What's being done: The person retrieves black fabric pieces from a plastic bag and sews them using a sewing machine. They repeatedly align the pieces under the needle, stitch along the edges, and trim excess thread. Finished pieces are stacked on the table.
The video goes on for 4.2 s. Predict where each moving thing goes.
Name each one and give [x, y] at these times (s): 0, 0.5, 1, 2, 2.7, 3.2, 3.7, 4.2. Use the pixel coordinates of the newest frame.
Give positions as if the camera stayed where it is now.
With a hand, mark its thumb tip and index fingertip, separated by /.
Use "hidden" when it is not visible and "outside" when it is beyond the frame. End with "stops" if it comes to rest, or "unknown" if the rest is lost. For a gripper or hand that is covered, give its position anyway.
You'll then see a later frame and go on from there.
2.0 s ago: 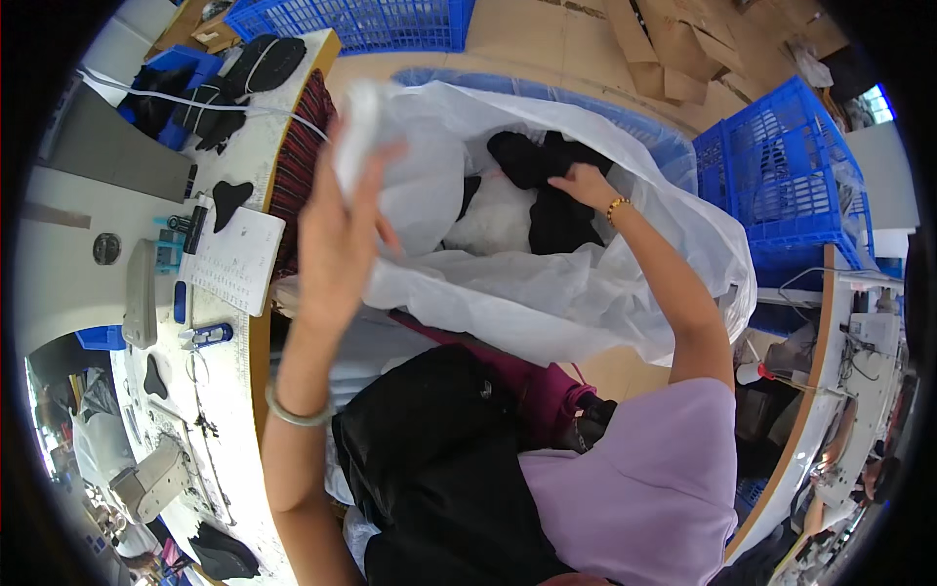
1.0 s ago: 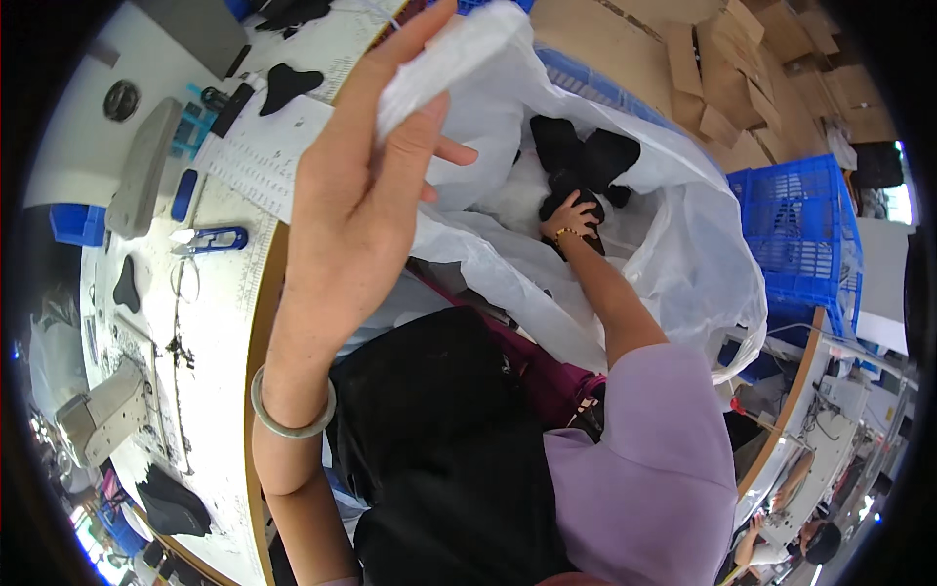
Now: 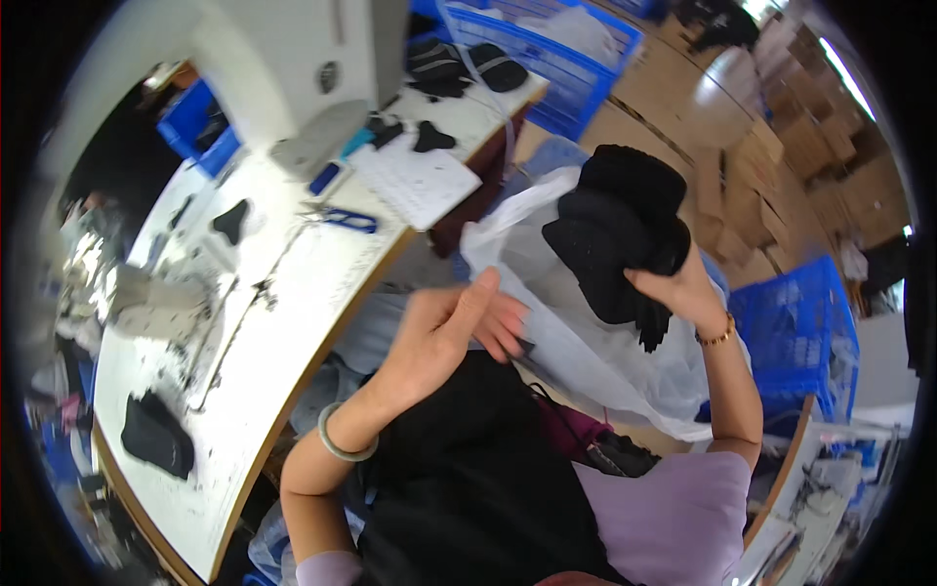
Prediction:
thick stack of black fabric pieces: [618, 234] [214, 437] [196, 430] [188, 384] [156, 380] [152, 375] [186, 393] [158, 399]
left hand: [493, 272]/[518, 317] [245, 442]/[227, 399] [235, 419]/[224, 400] [213, 393]/[219, 377] [268, 375]/[199, 362] [251, 368]/[186, 377] [244, 393]/[200, 389] [313, 393]/[238, 365]
right hand: [632, 273]/[632, 207] [262, 407]/[244, 448] [214, 390]/[193, 363] [244, 389]/[263, 375] [212, 318]/[198, 288] [226, 299]/[213, 304] [235, 357]/[245, 309] [227, 300]/[220, 297]

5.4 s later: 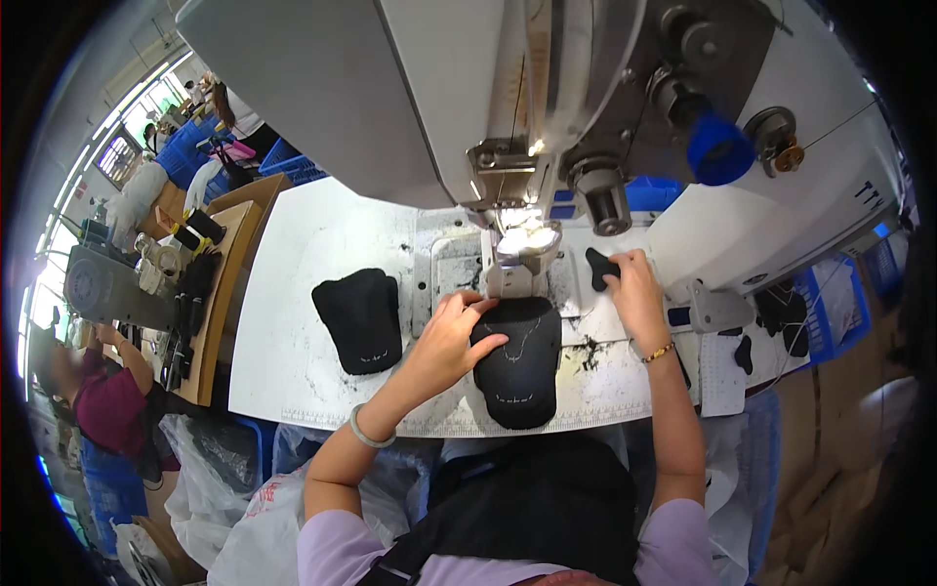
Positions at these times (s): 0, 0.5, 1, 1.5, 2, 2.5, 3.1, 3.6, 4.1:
black mesh fabric piece: [517, 356] [509, 340] [515, 322] [511, 321] [514, 319] [481, 305] [499, 266] [503, 272] [509, 272]
small black Y-shaped patch: [602, 268] [605, 265] [517, 308] [515, 302] [517, 305] [473, 283] [484, 238] [494, 245] [501, 249]
left hand: [502, 344]/[492, 302] [495, 323]/[490, 307] [500, 298]/[511, 288] [511, 303]/[522, 298] [512, 300]/[523, 300] [470, 282]/[482, 277] [482, 222]/[491, 218] [486, 238]/[491, 232] [489, 238]/[497, 238]
right hand: [608, 279]/[615, 259] [613, 271]/[620, 261] [530, 312]/[551, 282] [528, 299]/[553, 273] [546, 304]/[574, 278] [525, 330]/[496, 317] [514, 284]/[513, 250] [552, 287]/[521, 262] [536, 292]/[519, 258]

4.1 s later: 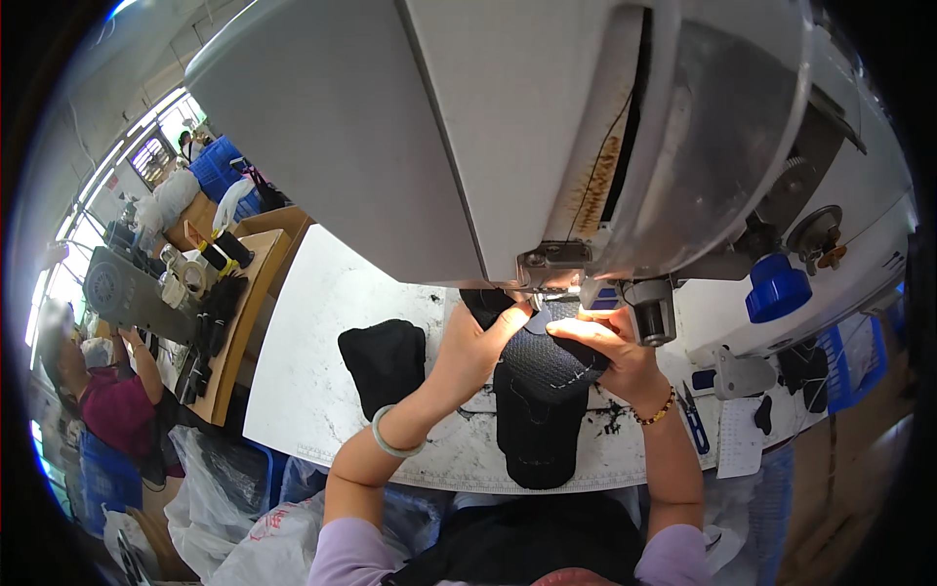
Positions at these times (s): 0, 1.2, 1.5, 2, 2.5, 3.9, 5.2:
black mesh fabric piece: [539, 340] [528, 326] [523, 324] [521, 329] [518, 325] [537, 329] [535, 326]
small black Y-shaped patch: [533, 316] [511, 309] [502, 310] [494, 324] [503, 334] [537, 338] [536, 314]
left hand: [521, 306]/[529, 305] [513, 298]/[523, 298] [510, 301]/[517, 304] [506, 316]/[518, 323] [502, 305]/[508, 295] [520, 347]/[537, 336] [510, 332]/[527, 315]
right hand: [563, 359]/[550, 326] [601, 345]/[576, 329] [574, 349]/[554, 338] [600, 335]/[576, 322] [594, 320]/[591, 304] [590, 356]/[597, 350] [563, 350]/[547, 335]

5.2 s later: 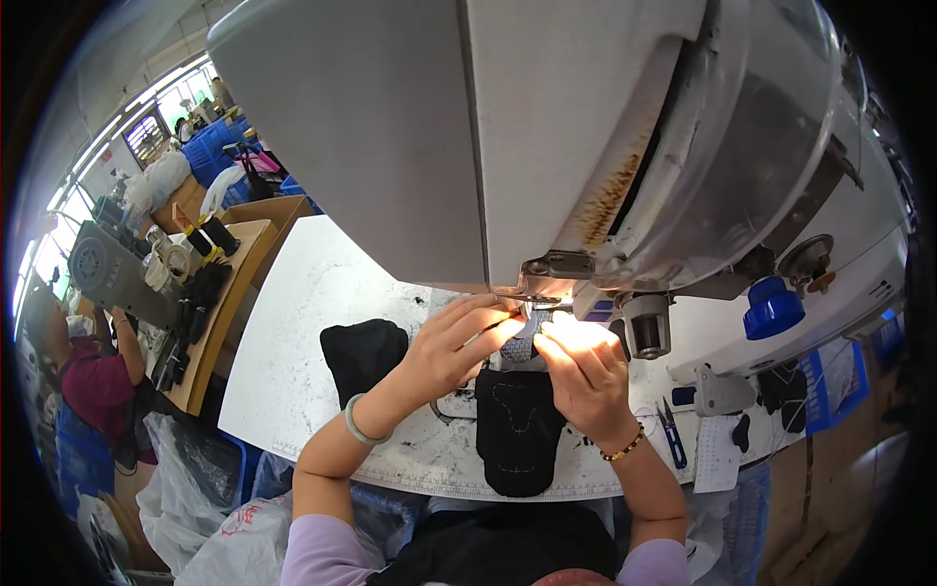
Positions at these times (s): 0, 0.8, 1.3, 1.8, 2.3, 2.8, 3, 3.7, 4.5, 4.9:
black mesh fabric piece: [523, 334] [521, 325] [527, 326] [530, 330] [500, 342] [524, 342] [522, 344] [509, 332] [515, 327] [520, 334]
small black Y-shaped patch: [524, 322] hidden hidden hidden [485, 341] [530, 354] [528, 350] [512, 323] hidden hidden
left hand: [496, 339]/[515, 323] [493, 326]/[510, 312] [488, 338]/[511, 323] [499, 351]/[518, 326] [472, 342]/[500, 314] [495, 377]/[523, 330] [497, 372]/[519, 329] [489, 334]/[507, 309] [466, 333]/[506, 314] [493, 356]/[508, 319]
right hand: [548, 359]/[534, 343] [547, 348]/[546, 333] [539, 357]/[539, 344] [552, 344]/[552, 326] [554, 336]/[552, 316] [544, 386]/[546, 376] [552, 379]/[553, 378] [545, 363]/[540, 350] [548, 348]/[550, 331] [533, 360]/[533, 343]

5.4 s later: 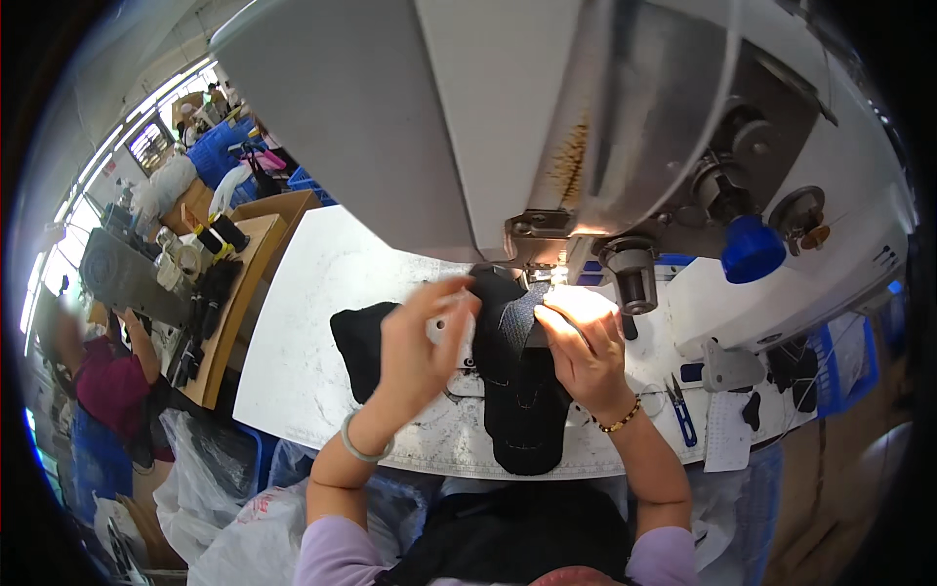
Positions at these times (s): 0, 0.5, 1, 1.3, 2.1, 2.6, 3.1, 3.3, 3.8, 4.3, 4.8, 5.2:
black mesh fabric piece: [505, 322] [499, 330] [516, 335] [532, 335] [513, 318] [512, 315] [378, 298] [367, 348] stops
small black Y-shaped patch: [498, 290] [497, 310] [512, 320] [519, 320] [503, 290] [499, 288] [371, 281] [363, 334] hidden hidden hidden hidden
black mesh fabric piece: [526, 410] [526, 410] [526, 410] [526, 410] [526, 410] [526, 410] [526, 410] [526, 410] [527, 405] [535, 404] [523, 385] [518, 382]
small black Y-shaped patch: [616, 319] [616, 319] [616, 319] [616, 319] [616, 319] [616, 319] [617, 311] [616, 311] [613, 313] [631, 331] [534, 369] [526, 368]
left hand: [468, 302]/[467, 287] [493, 295]/[502, 279] [500, 308]/[505, 291] [520, 320]/[518, 297] [492, 276]/[503, 268] [481, 275]/[490, 267] [352, 281]/[354, 267] [348, 329]/[340, 320] [513, 385]/[489, 345] [508, 384]/[497, 366] [497, 347]/[512, 332] [523, 366]/[530, 352]
right hand: [546, 332]/[538, 312] [545, 340]/[531, 323] [561, 345]/[545, 327] [586, 327]/[572, 313] [578, 329]/[551, 314] [672, 282]/[666, 268] [620, 325]/[637, 305] [620, 325]/[636, 309] [618, 325]/[632, 316] [630, 340]/[630, 328] [552, 369]/[572, 368] [539, 364]/[562, 365]

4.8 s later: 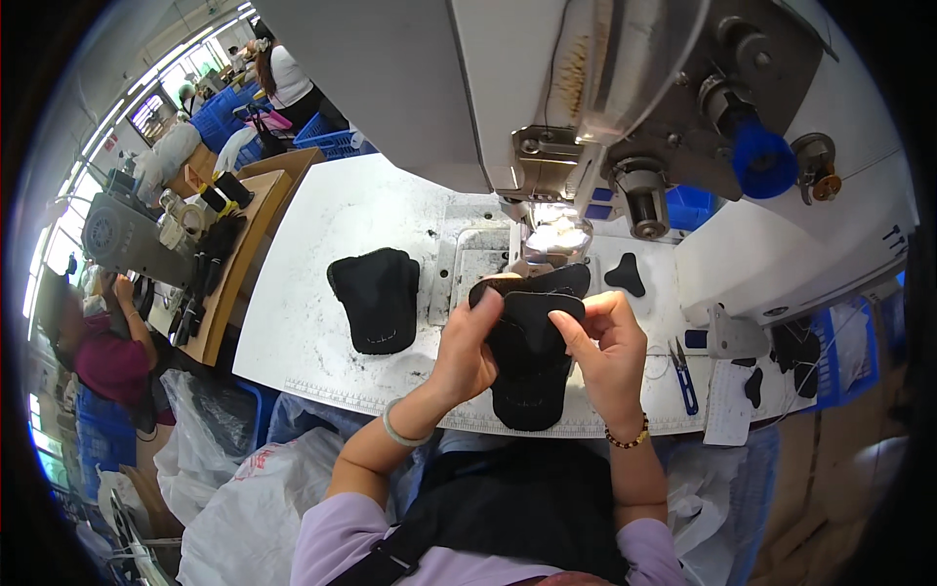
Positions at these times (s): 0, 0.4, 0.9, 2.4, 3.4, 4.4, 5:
black mesh fabric piece: [527, 325] [521, 325] [520, 321] [519, 260] [515, 249] stops
small black Y-shaped patch: [539, 316] [531, 316] [528, 311] [510, 235] [508, 235] [493, 241] [492, 255]
left hand: [502, 292]/[517, 279] [527, 312]/[535, 301] [525, 308]/[533, 298] [510, 213]/[515, 205] [509, 221]/[515, 209] [502, 235]/[512, 232] [468, 233]/[503, 233]
right hand: [556, 318]/[576, 319] [544, 313]/[567, 316] [540, 308]/[563, 311] [537, 285]/[538, 252] [564, 292]/[538, 252] [568, 283]/[547, 267] [593, 261]/[580, 244]

